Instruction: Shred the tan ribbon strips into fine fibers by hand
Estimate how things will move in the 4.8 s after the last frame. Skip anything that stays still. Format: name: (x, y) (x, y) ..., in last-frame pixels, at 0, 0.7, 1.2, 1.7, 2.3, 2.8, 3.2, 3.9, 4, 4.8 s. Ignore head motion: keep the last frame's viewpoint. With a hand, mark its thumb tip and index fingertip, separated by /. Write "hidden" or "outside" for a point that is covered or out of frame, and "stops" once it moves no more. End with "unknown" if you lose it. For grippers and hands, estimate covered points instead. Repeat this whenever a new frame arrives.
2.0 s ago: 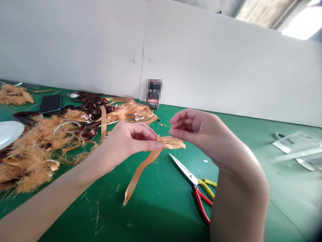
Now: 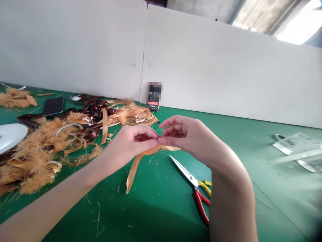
tan ribbon strip: (137, 161) (131, 163) (133, 162) (129, 163) (129, 164) (139, 160) (139, 161) (156, 165) stops
left hand: (162, 141)/(161, 141) (162, 144)/(161, 144) (161, 144)/(160, 145) (161, 142)/(158, 143) (160, 143)/(158, 145) (161, 138)/(158, 141) (159, 138)/(158, 138) (159, 132)/(157, 132) (160, 133)/(158, 131) (157, 133)/(158, 137)
right hand: (160, 137)/(161, 129) (165, 139)/(161, 129) (165, 132)/(162, 133) (159, 136)/(163, 144) (167, 130)/(167, 135) (164, 135)/(167, 140) (161, 138)/(163, 128) (158, 135)/(160, 124) (158, 135)/(160, 124) (158, 138)/(158, 129)

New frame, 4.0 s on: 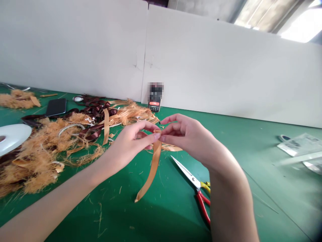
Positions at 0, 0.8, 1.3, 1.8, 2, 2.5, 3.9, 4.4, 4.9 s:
tan ribbon strip: (154, 165) (156, 166) (157, 165) (163, 163) (160, 164) (158, 157) (160, 155) (160, 160) (142, 159)
left hand: (162, 134)/(160, 132) (159, 134)/(159, 138) (161, 134)/(159, 136) (161, 133)/(159, 136) (162, 131)/(159, 134) (161, 124)/(160, 129) (160, 110)/(164, 119) (163, 126)/(157, 126) (166, 139)/(161, 125)
right hand: (160, 136)/(161, 125) (160, 139)/(159, 130) (161, 138)/(160, 129) (162, 137)/(160, 130) (161, 135)/(161, 128) (158, 134)/(160, 125) (158, 124)/(167, 134) (157, 135)/(173, 142) (162, 135)/(162, 140)

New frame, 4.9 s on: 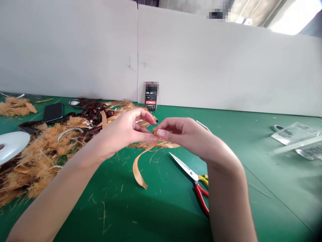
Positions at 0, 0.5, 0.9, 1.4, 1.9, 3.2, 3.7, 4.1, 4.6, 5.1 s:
tan ribbon strip: (138, 157) (141, 155) (139, 154) (144, 152) (138, 150) (139, 150) (135, 152) (125, 155) (141, 155) (96, 165)
left hand: (160, 137)/(155, 124) (159, 137)/(154, 122) (158, 136)/(154, 121) (160, 133)/(155, 119) (160, 133)/(156, 121) (159, 137)/(158, 123) (161, 142)/(160, 126) (160, 141)/(157, 125) (155, 150)/(154, 152) (144, 149)/(143, 154)
right hand: (156, 133)/(156, 138) (158, 128)/(160, 124) (161, 126)/(164, 119) (157, 125)/(160, 116) (162, 115)/(166, 109) (153, 124)/(159, 115) (150, 128)/(155, 118) (156, 120)/(161, 113) (168, 123)/(167, 120) (198, 181)/(202, 176)

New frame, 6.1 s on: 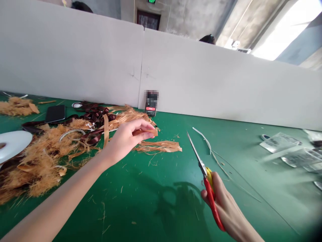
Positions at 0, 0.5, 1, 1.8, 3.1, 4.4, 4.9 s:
tan ribbon strip: (138, 133) (112, 142) (118, 145) (149, 142) (113, 162) (136, 147) (150, 146)
scissors with red and yellow handles: (203, 169) (189, 163) (186, 165) (194, 164) (181, 163) (180, 177) (178, 175)
left hand: (154, 134)/(153, 133) (160, 137)/(160, 120) (162, 142)/(163, 120) (164, 141)/(162, 140) (158, 146)/(159, 146) (153, 134)/(149, 133) (168, 133)/(164, 132)
right hand: (199, 187)/(207, 187) (189, 186)/(194, 173) (184, 181)/(192, 179) (194, 177)/(198, 185) (182, 176)/(192, 174) (189, 187)/(190, 181) (166, 137)/(164, 139)

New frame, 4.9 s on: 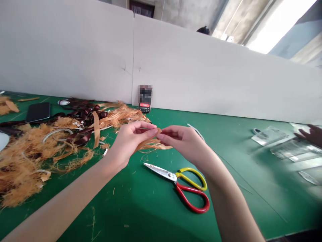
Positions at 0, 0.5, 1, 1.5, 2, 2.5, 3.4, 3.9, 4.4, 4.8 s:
tan ribbon strip: (141, 145) (136, 161) (134, 155) (136, 162) (141, 155) (143, 156) (147, 156) (152, 160) (170, 155) (174, 152)
left hand: (159, 129)/(156, 129) (157, 134)/(154, 131) (159, 131)/(158, 125) (162, 134)/(157, 125) (161, 136)/(157, 126) (161, 135)/(157, 126) (160, 134)/(157, 126) (161, 130)/(160, 131) (160, 137)/(155, 141) (146, 115)/(145, 122)
right hand: (158, 134)/(157, 136) (158, 133)/(155, 137) (160, 132)/(158, 137) (166, 126)/(167, 117) (162, 127)/(165, 118) (159, 132)/(163, 118) (167, 127)/(172, 119) (154, 140)/(152, 142) (163, 146)/(170, 148) (169, 139)/(175, 144)

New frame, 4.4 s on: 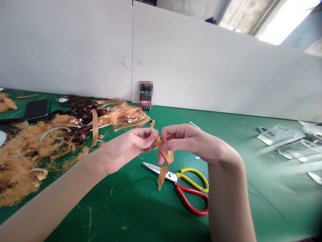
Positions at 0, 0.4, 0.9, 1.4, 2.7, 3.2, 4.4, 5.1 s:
tan ribbon strip: (169, 159) (173, 155) (166, 161) (169, 163) (135, 191) (133, 190) (125, 187) (128, 190)
left hand: (159, 137)/(153, 143) (143, 112)/(142, 121) (156, 129)/(153, 140) (147, 128)/(142, 133) (154, 162)/(148, 144) (148, 168)/(147, 148) (132, 170)/(136, 157) (145, 169)/(142, 162)
right hand: (162, 147)/(170, 150) (168, 140)/(175, 146) (162, 149)/(168, 156) (167, 153)/(169, 159) (149, 161)/(146, 161) (154, 150)/(153, 157) (176, 154)/(177, 156) (145, 166)/(143, 167)

